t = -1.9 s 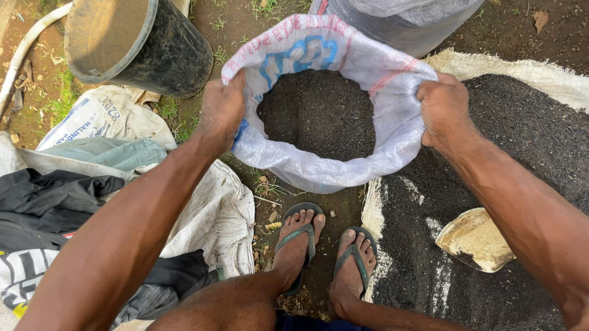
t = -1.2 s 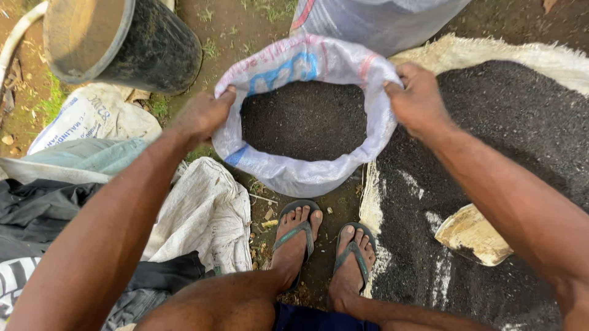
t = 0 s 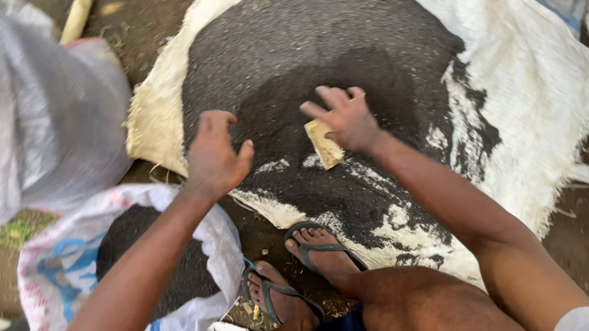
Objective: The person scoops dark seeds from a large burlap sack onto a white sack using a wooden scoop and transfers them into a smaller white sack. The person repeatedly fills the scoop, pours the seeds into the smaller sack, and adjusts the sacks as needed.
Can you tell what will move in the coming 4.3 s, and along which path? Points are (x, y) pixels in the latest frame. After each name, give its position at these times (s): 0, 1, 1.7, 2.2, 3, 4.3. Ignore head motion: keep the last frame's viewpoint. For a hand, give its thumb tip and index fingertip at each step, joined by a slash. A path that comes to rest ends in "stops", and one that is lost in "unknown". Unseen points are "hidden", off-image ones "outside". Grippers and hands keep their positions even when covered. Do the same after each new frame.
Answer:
small white printed sack: (129, 262) (129, 262) (129, 262) (129, 262) (129, 262) (128, 303)
cream-colored scoop: (325, 143) (465, 183) (453, 125) (408, 135) (376, 130) (175, 203)
left hand: (249, 141)/(230, 117) (379, 232)/(392, 222) (304, 125)/(293, 112) (314, 121)/(298, 107) (365, 128)/(360, 103) outside/(46, 313)
right hand: (324, 138)/(306, 107) (489, 192)/(497, 191) (488, 115)/(479, 106) (427, 110)/(412, 104) (399, 114)/(374, 112) (138, 189)/(143, 181)

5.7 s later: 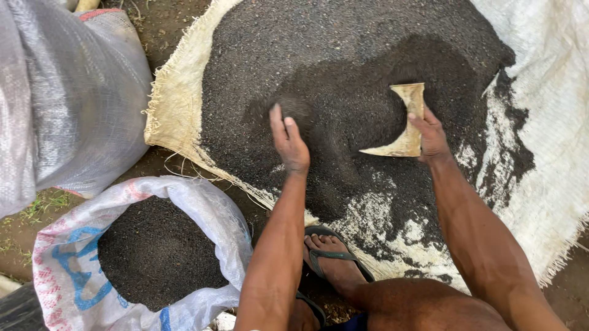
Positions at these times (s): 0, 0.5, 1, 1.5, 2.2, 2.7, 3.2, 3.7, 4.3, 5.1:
small white printed sack: (143, 257) (143, 257) (143, 257) (143, 257) (135, 280) (147, 274) stops
cream-colored scoop: (398, 124) (366, 119) (351, 116) (302, 121) (87, 276) (320, 109) (425, 121) (367, 122) (372, 119) (326, 105)
left hand: (287, 118)/(277, 104) (339, 111)/(324, 91) (274, 116)/(258, 101) (184, 164)/(190, 153) (82, 324)/(67, 330) (220, 158)/(208, 144) (227, 127)/(214, 126) (274, 121)/(286, 125) (358, 117)/(346, 89) (236, 137)/(221, 130)
right hand: (409, 116)/(407, 100) (383, 110)/(370, 101) (387, 108)/(371, 100) (329, 102)/(309, 98) (106, 304)/(60, 250) (340, 96)/(339, 57) (447, 116)/(448, 102) (376, 116)/(374, 99) (391, 112)/(374, 105) (354, 91)/(334, 85)

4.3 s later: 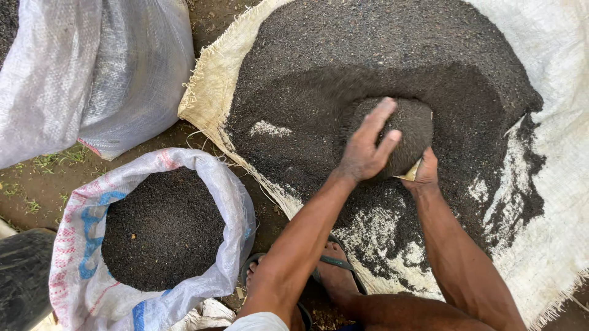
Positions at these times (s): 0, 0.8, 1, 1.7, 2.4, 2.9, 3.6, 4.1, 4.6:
small white printed sack: (152, 241) (152, 241) (152, 241) (151, 252) (157, 226) stops
cream-colored scoop: (400, 138) (364, 114) (313, 116) outside (469, 185) (502, 240) (455, 208) (406, 173) (395, 156)
left hand: (395, 131)/(389, 102) (280, 122)/(263, 113) (194, 148)/(206, 142) (188, 313)/(201, 286) (270, 146)/(255, 136) (336, 143)/(321, 123) (313, 131)/(292, 114) (378, 154)/(366, 129) (352, 153)/(344, 123)
right hand: (422, 135)/(405, 125) (396, 105)/(377, 95) (350, 94)/(329, 89) (96, 281)/(22, 239) (508, 188)/(496, 167) (530, 251)/(524, 237) (478, 211)/(476, 204) (419, 172)/(417, 159) (424, 153)/(411, 143)

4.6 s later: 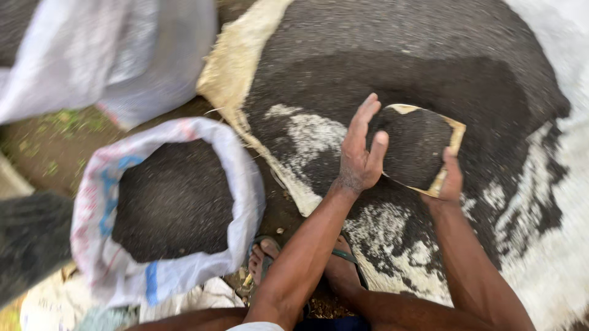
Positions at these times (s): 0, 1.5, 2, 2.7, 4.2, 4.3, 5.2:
cream-colored scoop: (419, 150) (471, 193) (578, 303) (555, 319) stops
large frayed woven sack sheet: (405, 138) (405, 138) (398, 168) (396, 169) (402, 150) (403, 151) (437, 162)
left hand: (382, 135)/(375, 105) (327, 119)/(332, 115) (275, 120)/(267, 89) (329, 203)/(334, 201) (222, 81)/(211, 44) (222, 75)/(214, 60) (238, 0)/outside
right hand: (449, 148)/(436, 138) (503, 190)/(500, 188) (486, 283)/(514, 287) (380, 295)/(390, 283) (335, 229)/(345, 207) (327, 225)/(330, 209) (380, 219)/(394, 227)

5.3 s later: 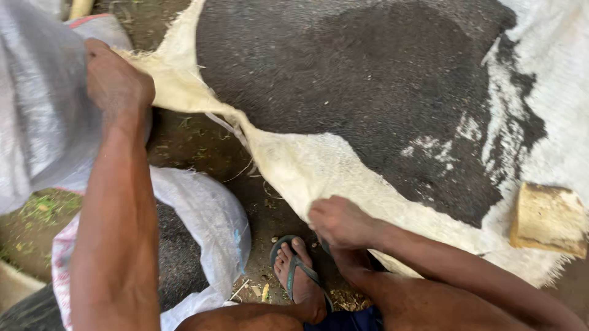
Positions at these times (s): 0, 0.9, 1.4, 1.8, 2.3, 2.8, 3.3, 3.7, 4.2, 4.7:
cream-colored scoop: (549, 219) outside outside outside outside outside outside outside (549, 212) (429, 175)
large frayed woven sack sheet: (377, 120) (365, 114) (357, 110) (373, 111) (381, 103) (383, 99) (376, 111) (373, 119) (368, 118) (367, 124)
left hand: (130, 71)/(94, 47) (390, 240)/(387, 220) (383, 240)/(378, 218) (372, 257)/(379, 224) (408, 209)/(404, 214) (374, 213)/(370, 217) (363, 237)/(366, 237) (364, 231)/(368, 225) (300, 168)/(295, 162) (234, 129)/(225, 126)
right hand: (312, 224)/(320, 221) (563, 236)/(572, 246) (538, 232)/(588, 261) outside outside outside outside outside/(586, 231) (529, 175)/(553, 168) (441, 146)/(434, 102)

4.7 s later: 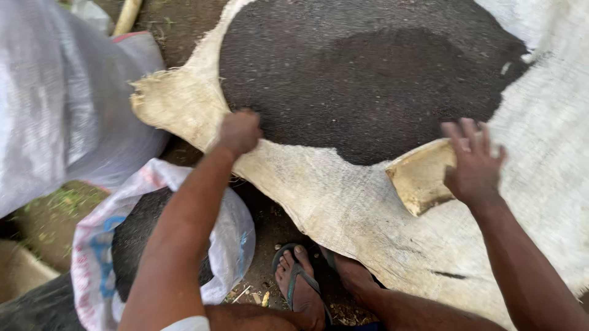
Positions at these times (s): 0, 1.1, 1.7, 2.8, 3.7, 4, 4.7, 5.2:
small white printed sack: (143, 241) (143, 241) (143, 241) (143, 241) (159, 275) (148, 282) (165, 246) (162, 232)
cream-colored scoop: (423, 177) (535, 35) (420, 37) (361, 99) (121, 262) (61, 287) (395, 130) (515, 141)
large frayed woven sack sheet: (382, 143) (383, 124) stops
left hand: (257, 133)/(249, 130) (330, 30)/(325, 18) (375, 58)/(369, 43) (294, 89)/(281, 75) (68, 300)/(61, 313) (44, 314)/(10, 328) (89, 192)/(82, 180) (321, 96)/(310, 78)
right hand: (452, 168)/(446, 125) (562, 70)/(556, 54) (448, 70)/(428, 66) (430, 88)/(399, 81) (113, 222)/(129, 181) (82, 319)/outside (472, 91)/(451, 82) (534, 145)/(532, 133)

